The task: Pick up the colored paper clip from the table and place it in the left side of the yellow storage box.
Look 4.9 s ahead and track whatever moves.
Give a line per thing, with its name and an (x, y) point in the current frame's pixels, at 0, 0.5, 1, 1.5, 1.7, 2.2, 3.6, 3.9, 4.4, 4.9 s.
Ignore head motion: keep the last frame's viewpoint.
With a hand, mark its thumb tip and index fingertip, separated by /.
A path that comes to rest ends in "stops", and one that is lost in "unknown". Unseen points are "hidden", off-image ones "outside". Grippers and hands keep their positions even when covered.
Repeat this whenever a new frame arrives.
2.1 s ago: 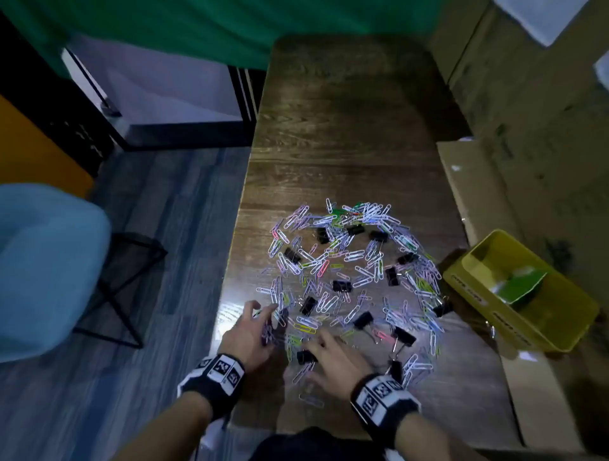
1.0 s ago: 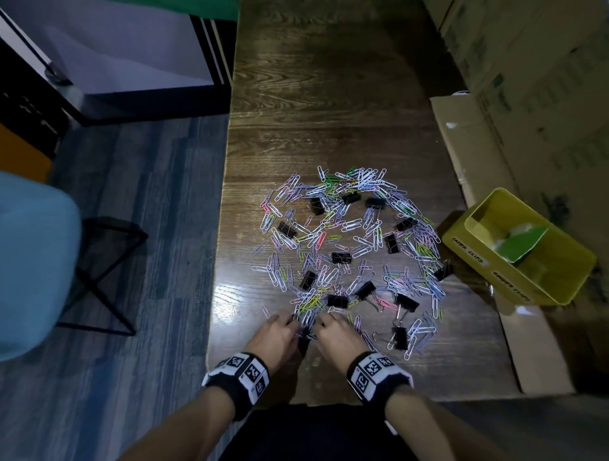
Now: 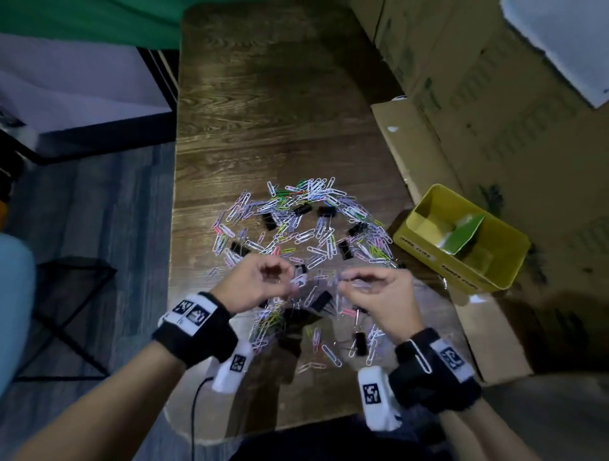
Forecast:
black binder clip: (297, 314) (297, 314) (297, 314) (297, 314) (297, 314) (297, 314) (297, 314) (297, 314) (297, 314) (285, 296)
bunch of colored paper clips: (314, 281) (447, 206) (434, 216) (422, 226) (422, 226) (422, 226) hidden hidden hidden hidden
bunch of colored paper clips: hidden hidden hidden (266, 329) (275, 326) (294, 334) (454, 209) (429, 218) (426, 227) (426, 227)
left hand: (298, 293)/(294, 286) (438, 221)/(439, 218) (344, 243)/(340, 250) (255, 350)/(231, 338) (282, 351)/(267, 322) (279, 345)/(284, 332) (450, 215)/(453, 212) (429, 226)/(438, 210) (315, 282)/(318, 278) (294, 303)/(290, 285)
right hand: (337, 289)/(341, 280) (453, 205)/(459, 199) (411, 225)/(406, 220) (315, 373)/(321, 373) (296, 359)/(309, 339) (302, 343)/(304, 326) (462, 210)/(476, 206) (433, 212)/(440, 206) (356, 288)/(349, 281) (326, 306)/(324, 295)

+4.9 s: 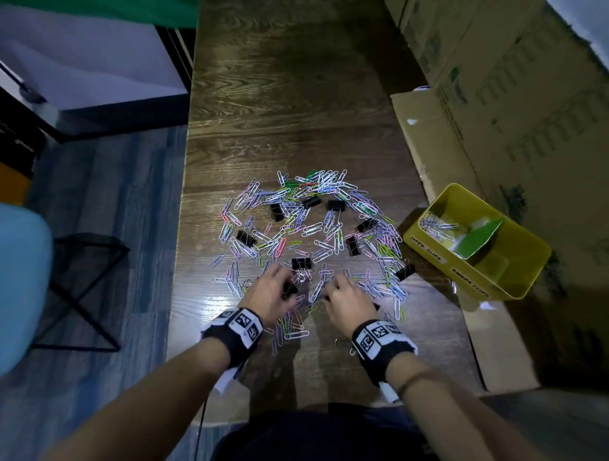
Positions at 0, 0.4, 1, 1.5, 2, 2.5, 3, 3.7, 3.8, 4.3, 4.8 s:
black binder clip: (362, 341) (362, 341) (362, 341) (362, 341) (362, 341) (362, 341) (362, 341) (365, 343) (360, 341) (397, 312) (439, 305)
black binder clip: (288, 289) (287, 261) stops
black binder clip: (369, 305) (369, 305) (369, 305) (369, 305) (369, 305) (369, 305) (369, 305) (372, 302) (368, 296) (345, 290) hidden
bunch of colored paper clips: (293, 321) (286, 314) (292, 318) (295, 318) (320, 283) (479, 209) (437, 220) (443, 231) stops
left hand: (296, 297)/(293, 278) (270, 306)/(273, 301) (283, 343)/(288, 295) (279, 322)/(285, 319) (303, 292)/(300, 283) (463, 222)/(460, 218) (433, 217)/(436, 218) (368, 304)/(371, 292) (367, 298)/(367, 288) (346, 297)/(343, 286) (367, 292)/(366, 267)
right hand: (329, 302)/(327, 290) (296, 327)/(299, 297) (291, 337)/(299, 293) (317, 333)/(305, 319) (336, 292)/(340, 276) (485, 215)/(497, 201) (450, 217)/(453, 207) (372, 360)/(362, 330) (369, 357)/(358, 332) (390, 322)/(384, 298) (391, 343)/(396, 315)

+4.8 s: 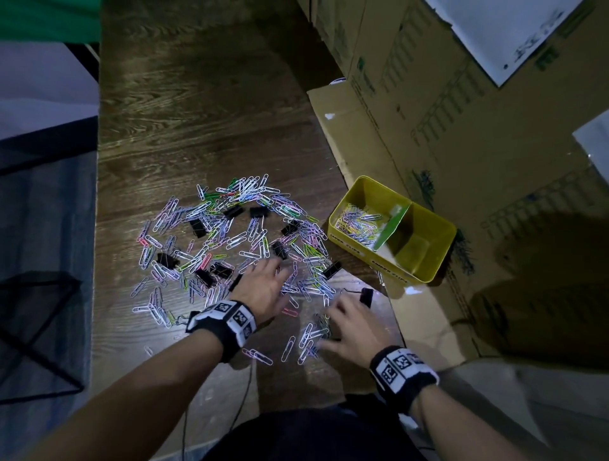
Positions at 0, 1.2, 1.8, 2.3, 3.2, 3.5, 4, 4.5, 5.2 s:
black binder clip: (331, 271) (331, 271) (331, 271) (331, 271) (286, 258) (280, 261) stops
bunch of colored paper clips: (311, 337) (306, 299) (373, 211) (358, 218) (359, 224) (359, 224) (359, 224) (359, 224) hidden
bunch of colored paper clips: hidden hidden hidden hidden (310, 296) (306, 300) (300, 305) (301, 317) (299, 300)
left hand: (291, 297)/(290, 271) (284, 301)/(285, 289) (365, 208)/(369, 198) (333, 212)/(339, 209) (285, 253)/(288, 251) (267, 326)/(274, 332) (290, 331)/(283, 335) (292, 325)/(310, 293) (284, 297)/(289, 286)
right hand: (316, 345)/(324, 315) (326, 300)/(320, 287) (373, 224)/(381, 201) (373, 208)/(373, 195) (327, 305)/(324, 298) (311, 314)/(314, 269) (297, 342)/(310, 280) (301, 334)/(304, 300) (312, 307)/(311, 296)

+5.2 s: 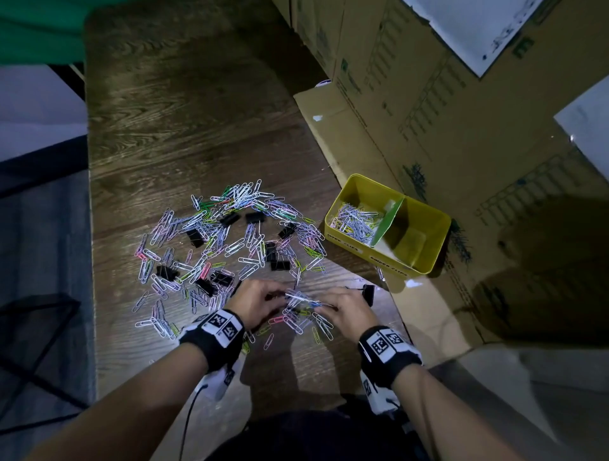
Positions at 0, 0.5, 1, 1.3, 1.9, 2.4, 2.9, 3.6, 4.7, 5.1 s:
bunch of colored paper clips: (302, 301) (317, 240) (378, 164) (366, 206) (356, 217) (356, 217) (356, 217) (356, 217) hidden hidden
bunch of colored paper clips: hidden hidden hidden hidden hidden hidden (296, 293) (298, 306) (299, 306) (301, 297)
left hand: (286, 300)/(291, 288) (303, 240)/(306, 231) (369, 165)/(373, 151) (362, 211)/(364, 210) (314, 235)/(328, 213) (301, 296)/(322, 279) (281, 275)/(305, 250) (298, 314)/(300, 285) (292, 321)/(288, 304) (278, 318)/(290, 303)
right hand: (315, 307)/(313, 297) (330, 249)/(332, 235) (378, 174)/(385, 158) (365, 206)/(368, 197) (350, 245)/(342, 231) (333, 255)/(325, 246) (311, 308)/(306, 276) (311, 328)/(307, 287) (316, 297)/(317, 293) (317, 295)/(319, 292)

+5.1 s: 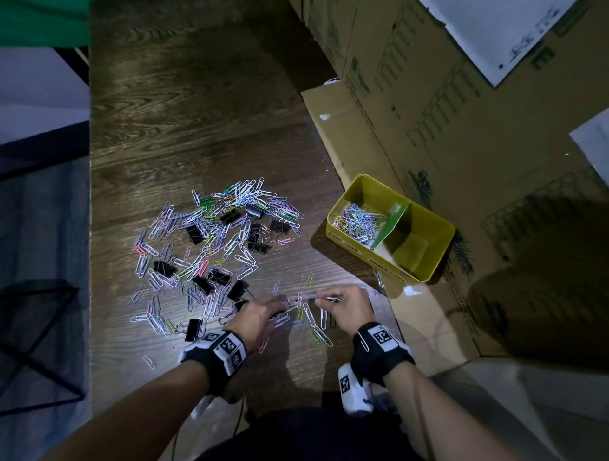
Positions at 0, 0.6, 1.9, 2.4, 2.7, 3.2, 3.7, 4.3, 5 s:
bunch of colored paper clips: (298, 300) (299, 243) (360, 223) hidden hidden hidden hidden hidden hidden
bunch of colored paper clips: hidden hidden (310, 328) (289, 320) (287, 315) (286, 314) (292, 315) (289, 312) (359, 222)
left hand: (273, 321)/(287, 305) (297, 245)/(302, 234) (280, 330)/(307, 304) (256, 320)/(262, 311) (266, 337)/(279, 309) (267, 315)/(270, 285) (284, 325)/(295, 308) (284, 316)/(284, 307) (356, 208)/(358, 194)
right hand: (315, 300)/(316, 296) (357, 246)/(359, 237) (316, 299)/(313, 297) (299, 344)/(312, 311) (289, 352)/(302, 299) (282, 346)/(307, 290) (307, 322)/(299, 318) (302, 320)/(303, 313) (363, 238)/(368, 222)

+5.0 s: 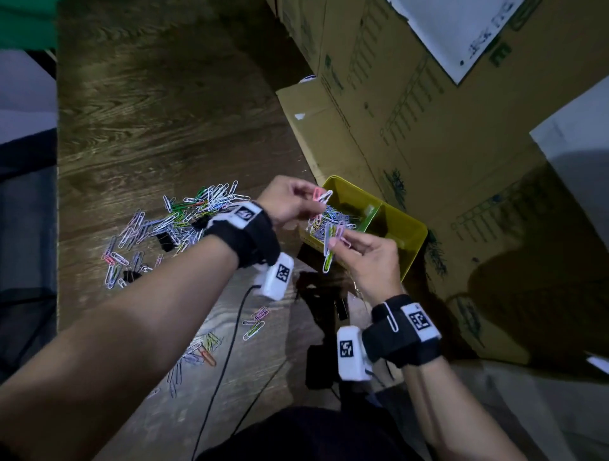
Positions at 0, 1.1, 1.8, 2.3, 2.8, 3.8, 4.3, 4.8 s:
black binder clip: (163, 340) (163, 340) (163, 340) (163, 340) hidden hidden (160, 344) (99, 298)
few colored paper clips: (254, 323) hidden (247, 331) (255, 332) (271, 259) (299, 230) hidden hidden
left hand: (324, 212)/(325, 197) (253, 346)/(255, 312) (243, 333)/(251, 316) (246, 333)/(252, 326) (258, 272)/(258, 273) (194, 260)/(198, 258) (158, 359)/(171, 329) (105, 308)/(102, 286)
right hand: (329, 243)/(335, 227) (262, 311)/(252, 290) (274, 327)/(267, 314) (276, 325)/(272, 326) (293, 262)/(290, 260) (305, 217)/(312, 222) (194, 344)/(192, 333) (214, 355)/(232, 358)

